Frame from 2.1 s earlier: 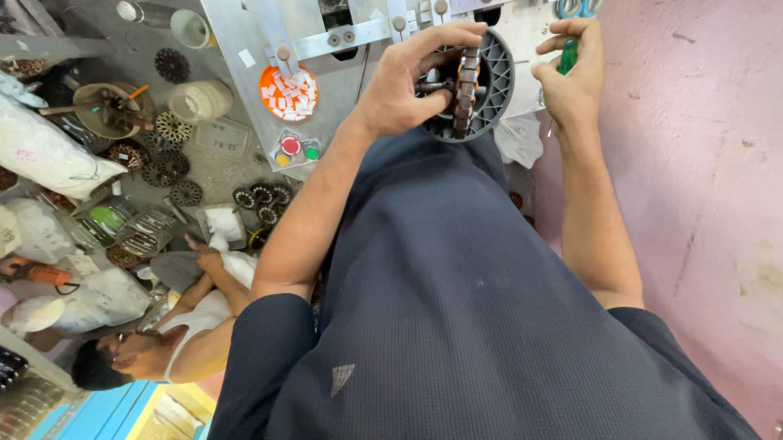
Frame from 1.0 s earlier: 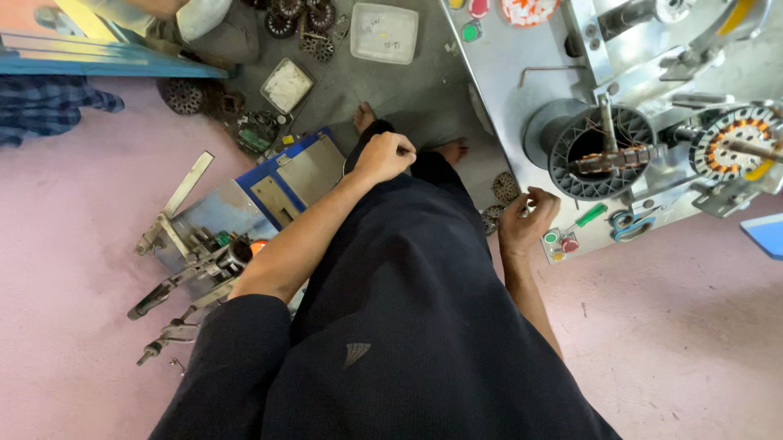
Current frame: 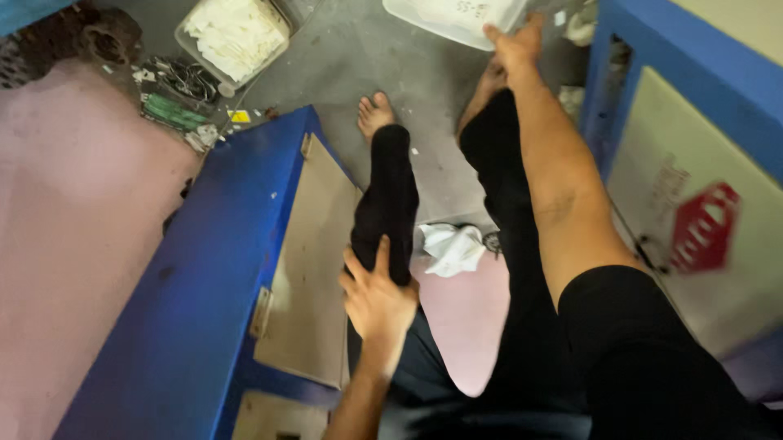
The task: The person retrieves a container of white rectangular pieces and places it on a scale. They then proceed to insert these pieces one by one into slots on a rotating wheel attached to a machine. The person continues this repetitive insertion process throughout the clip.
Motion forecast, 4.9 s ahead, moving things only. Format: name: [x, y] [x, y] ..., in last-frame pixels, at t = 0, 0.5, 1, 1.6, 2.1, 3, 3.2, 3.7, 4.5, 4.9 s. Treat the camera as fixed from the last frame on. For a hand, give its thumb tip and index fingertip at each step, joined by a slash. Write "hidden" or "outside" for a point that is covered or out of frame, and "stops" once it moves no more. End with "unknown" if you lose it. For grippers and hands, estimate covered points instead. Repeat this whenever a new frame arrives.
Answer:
clear plastic container of white pieces: [455, 17] [478, 64] hidden hidden hidden hidden hidden hidden hidden hidden
clear plastic lid marked 12-55: [455, 12] [479, 61] outside hidden hidden hidden hidden hidden hidden hidden
left hand: [410, 281]/[385, 233] [436, 217]/[414, 181] [529, 316]/[520, 245] unknown
right hand: [491, 31]/[523, 18] [503, 107]/[507, 102] outside unknown

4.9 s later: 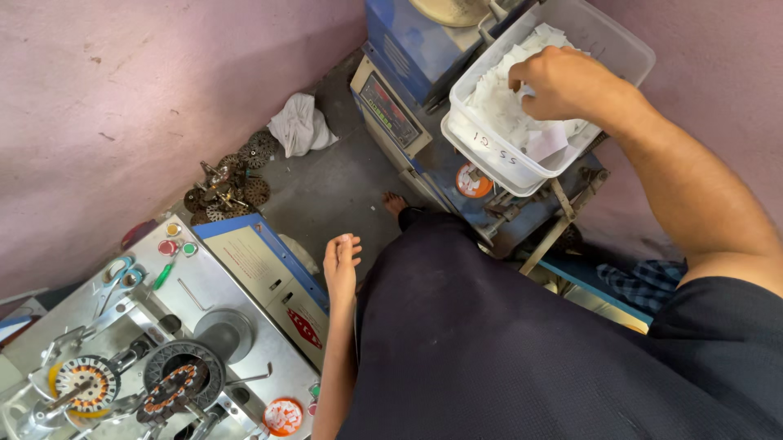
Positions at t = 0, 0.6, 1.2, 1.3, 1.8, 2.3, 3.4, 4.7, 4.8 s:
small bunch of white rectangular pieces: hidden [571, 61] [486, 221] [470, 252] [405, 246] hidden hidden hidden hidden
white rectangular piece: hidden hidden hidden hidden hidden [293, 318] [249, 270] [240, 263] [231, 268]
left hand: [344, 234]/[352, 233] [368, 210]/[365, 205] [374, 226]/[367, 214] [384, 244]/[372, 234] [393, 289]/[382, 279] [289, 322]/[286, 319] [249, 273]/[243, 271] [240, 268]/[237, 263] [230, 274]/[227, 270]
right hand: [534, 101]/[518, 86] [584, 50]/[580, 49] [548, 165]/[555, 232] [443, 173]/[472, 224] [373, 221]/[397, 241] [274, 268]/[299, 270] [251, 255]/[266, 257] [251, 266]/[263, 269] [244, 259]/[253, 262]

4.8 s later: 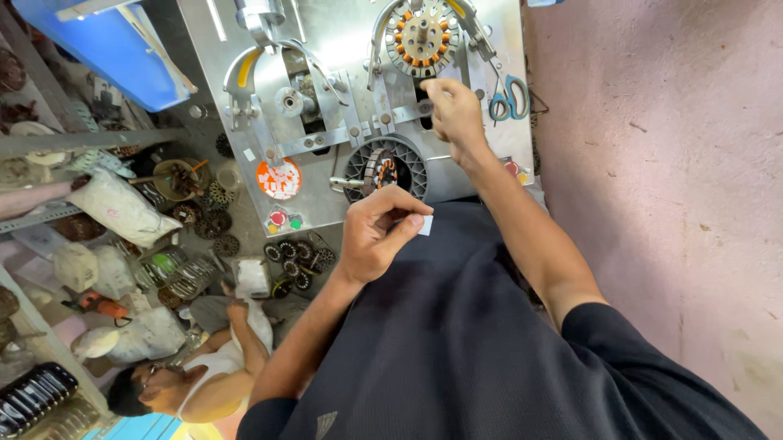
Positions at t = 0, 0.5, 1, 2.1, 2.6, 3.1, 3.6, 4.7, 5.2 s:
copper-wound stator wheel with shaft: [380, 175] [380, 175] [380, 175] [380, 175] [380, 175] [380, 175] [380, 175] [399, 189] [403, 193]
small bunch of white rectangular pieces: hidden hidden [406, 228] hidden hidden hidden hidden [434, 214] hidden
white rectangular piece: [425, 225] [381, 218] [354, 216] [358, 221] [368, 225] [361, 234] [391, 196] stops
left hand: [417, 218]/[424, 212] [371, 215]/[376, 214] [347, 220]/[352, 208] [351, 222]/[350, 213] [356, 229]/[355, 220] [352, 237]/[349, 237] [370, 206]/[368, 187] [375, 200]/[378, 188] [375, 201]/[376, 192]
right hand: [430, 86]/[422, 88] [388, 210]/[395, 207] [411, 201]/[406, 210] [398, 203]/[386, 212] [380, 225]/[382, 221] [371, 236]/[373, 231] [397, 202]/[398, 190] [399, 209]/[406, 182] [401, 197]/[404, 192]

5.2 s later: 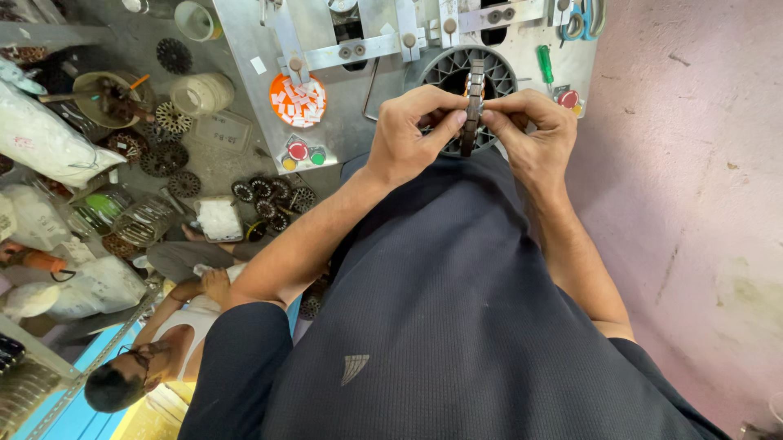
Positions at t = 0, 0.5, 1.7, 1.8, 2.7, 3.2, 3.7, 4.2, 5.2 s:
copper-wound stator wheel with shaft: [473, 108] [476, 108] [474, 106] [474, 107] [475, 109] [473, 100] [482, 79] stops
small bunch of white rectangular pieces: hidden hidden hidden hidden [533, 123] [530, 143] [521, 156] hidden hidden
white rectangular piece: hidden hidden hidden hidden hidden hidden [522, 149] [519, 127] [506, 139]
left hand: [463, 113]/[465, 101] [461, 114]/[462, 101] [459, 120]/[459, 105] [459, 120]/[461, 105] [461, 114]/[465, 111] [466, 112]/[466, 107] [517, 145]/[519, 136] [512, 127]/[517, 121] [499, 146]/[501, 139]
right hand: [483, 111]/[489, 104] [484, 112]/[493, 101] [486, 117]/[486, 106] [484, 118]/[483, 107] [493, 109]/[494, 107] [575, 84]/[509, 79] [568, 106]/[506, 94] [522, 126]/[533, 119] [506, 145]/[517, 141]

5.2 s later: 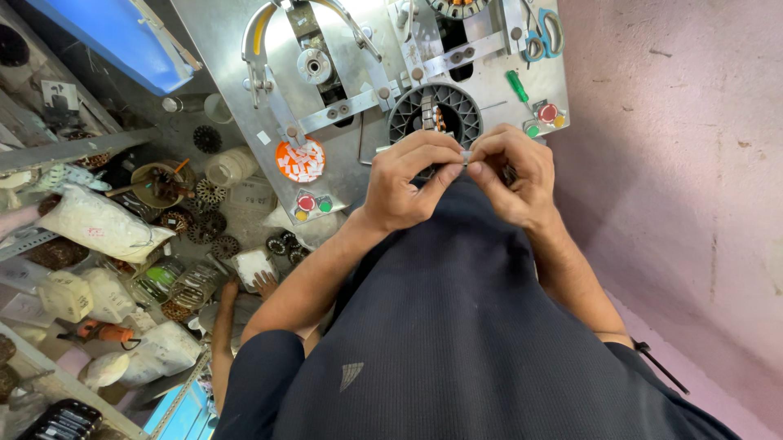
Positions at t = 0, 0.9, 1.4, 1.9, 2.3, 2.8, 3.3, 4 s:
copper-wound stator wheel with shaft: [432, 120] [434, 136] [430, 141] [434, 130] [437, 130] [439, 130] [441, 131] [436, 150]
white rectangular piece: [466, 158] [443, 133] [440, 147] [452, 143] [445, 137] [445, 137] [448, 140] hidden
left hand: [458, 165]/[457, 159] [458, 175]/[431, 98] [456, 166]/[431, 99] [437, 153]/[415, 107] [431, 144]/[433, 132] [432, 144]/[431, 133] [436, 146]/[431, 136] [449, 166]/[437, 145]
right hand: [471, 162]/[479, 157] [452, 132]/[450, 123] [451, 141]/[443, 136] [461, 150]/[463, 124] [456, 138]/[457, 131] [452, 136]/[452, 131] [458, 141]/[459, 138] [527, 119]/[529, 116]

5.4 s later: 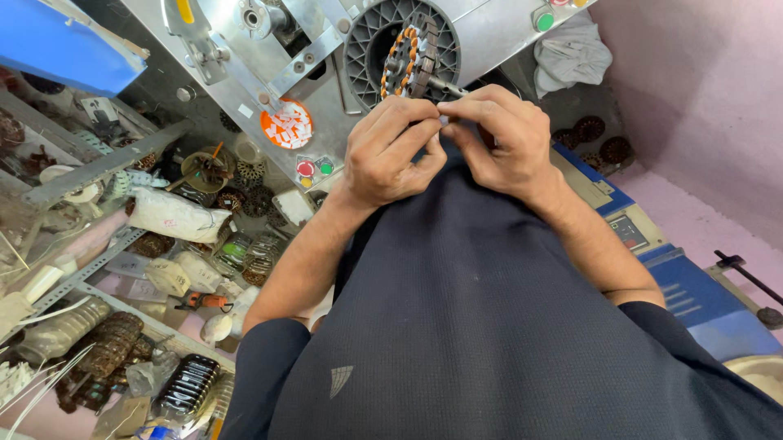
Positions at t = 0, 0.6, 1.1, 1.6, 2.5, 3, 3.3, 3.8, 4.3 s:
copper-wound stator wheel with shaft: [410, 64] [405, 72] [404, 85] [410, 76] [419, 80] [418, 83] [417, 82] [410, 103] [399, 102]
white rectangular piece: [443, 120] [419, 74] [409, 75] [430, 80] [430, 80] [430, 80] [431, 84] [424, 93] [420, 101]
left hand: [435, 127]/[436, 121] [438, 95]/[419, 24] [439, 108]/[409, 43] [460, 116]/[424, 34] [469, 122]/[433, 38] [469, 116]/[429, 38] [474, 113]/[417, 44] [473, 127]/[407, 57] [424, 125]/[400, 64]
right hand: [448, 122]/[449, 106] [433, 79]/[434, 64] [421, 75]/[423, 64] outside outside outside [448, 85]/[442, 71] [440, 85]/[443, 71] [436, 91]/[441, 82]

